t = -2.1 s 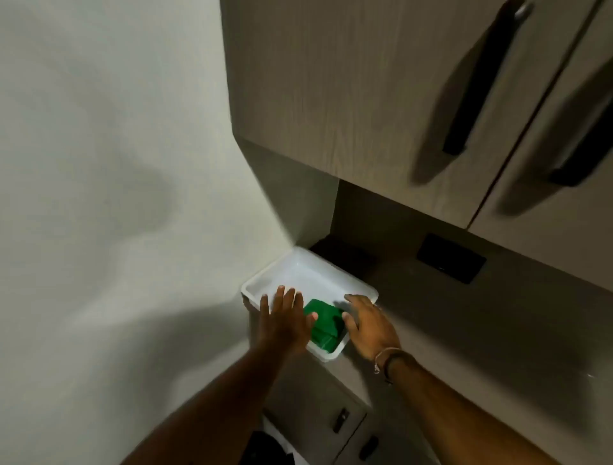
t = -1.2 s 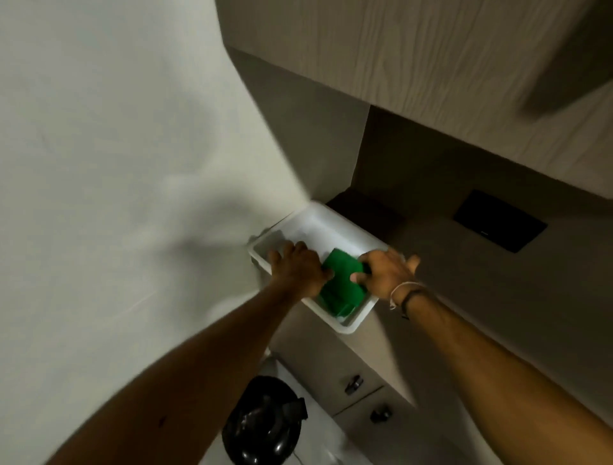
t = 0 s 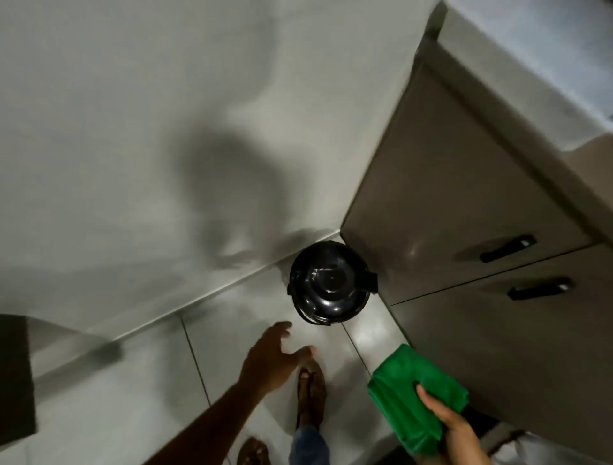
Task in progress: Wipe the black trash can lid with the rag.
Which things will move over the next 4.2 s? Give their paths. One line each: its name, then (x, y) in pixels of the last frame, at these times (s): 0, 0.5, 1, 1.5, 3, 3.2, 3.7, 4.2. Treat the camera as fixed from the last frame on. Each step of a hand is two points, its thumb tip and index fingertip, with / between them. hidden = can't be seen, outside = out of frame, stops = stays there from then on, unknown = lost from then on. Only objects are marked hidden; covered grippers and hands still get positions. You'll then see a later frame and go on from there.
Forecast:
green rag: (421, 273) (375, 293) (371, 266) (336, 264) (351, 260) (324, 255) (345, 258) (355, 287)
left hand: (319, 348)/(296, 324) (315, 316)/(290, 266) (312, 314)/(293, 262) (311, 315)/(292, 262) (312, 316)/(294, 263) (311, 315)/(293, 262) (312, 311)/(293, 260) (312, 316)/(300, 264)

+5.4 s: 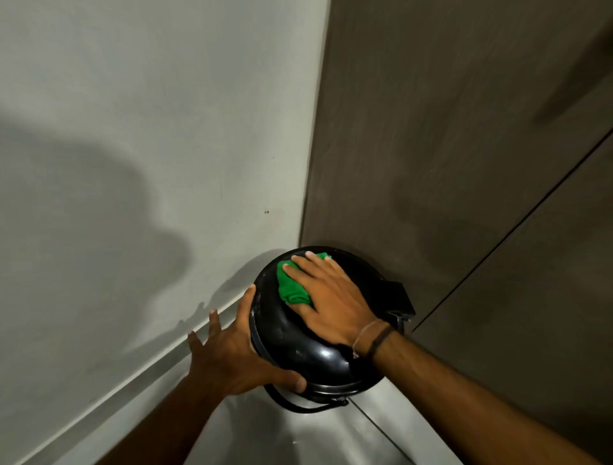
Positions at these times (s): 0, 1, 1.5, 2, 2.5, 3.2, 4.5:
green rag: (295, 281) (280, 341) (377, 382) (387, 338) (298, 293) (252, 313) (280, 259)
left hand: (302, 381)/(247, 284) (290, 369)/(249, 284) (300, 383)/(247, 283) (300, 383)/(247, 282) (303, 383)/(238, 285) (304, 373)/(256, 317) (322, 370)/(254, 320)
right hand: (292, 300)/(285, 262) (297, 370)/(259, 340) (386, 403)/(349, 373) (388, 361)/(374, 313) (295, 316)/(282, 273) (247, 323)/(248, 306) (275, 270)/(274, 261)

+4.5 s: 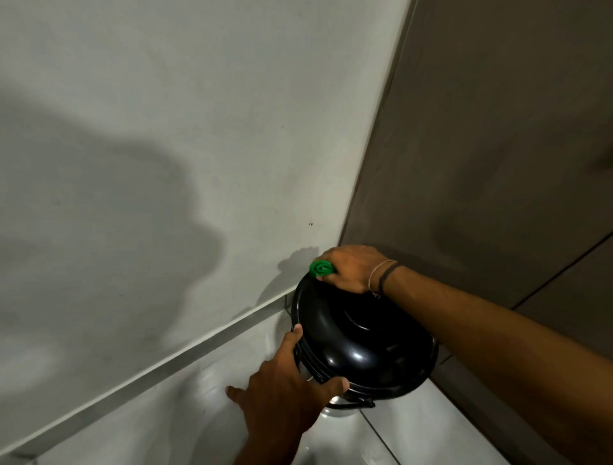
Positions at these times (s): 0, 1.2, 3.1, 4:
green rag: (323, 268) (343, 260) (303, 285) (369, 302)
left hand: (354, 376)/(294, 321) (356, 374)/(298, 318) (352, 369)/(298, 309) (369, 377)/(310, 324)
right hand: (317, 278)/(316, 270) (342, 266)/(341, 263) (312, 286)/(302, 279) (387, 328)/(364, 289)

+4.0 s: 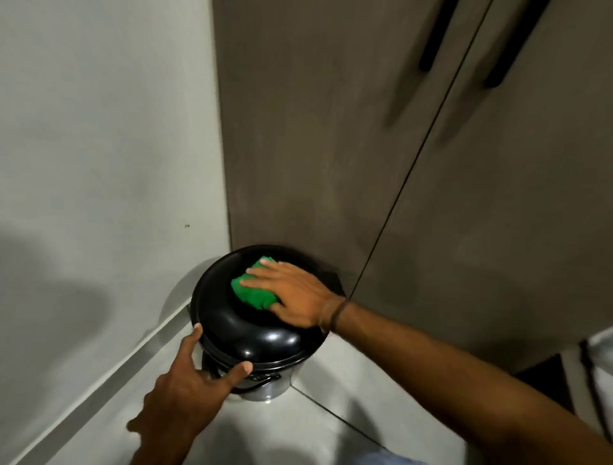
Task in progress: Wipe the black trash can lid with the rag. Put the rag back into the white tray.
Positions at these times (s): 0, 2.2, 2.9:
green rag: (255, 286) hidden outside

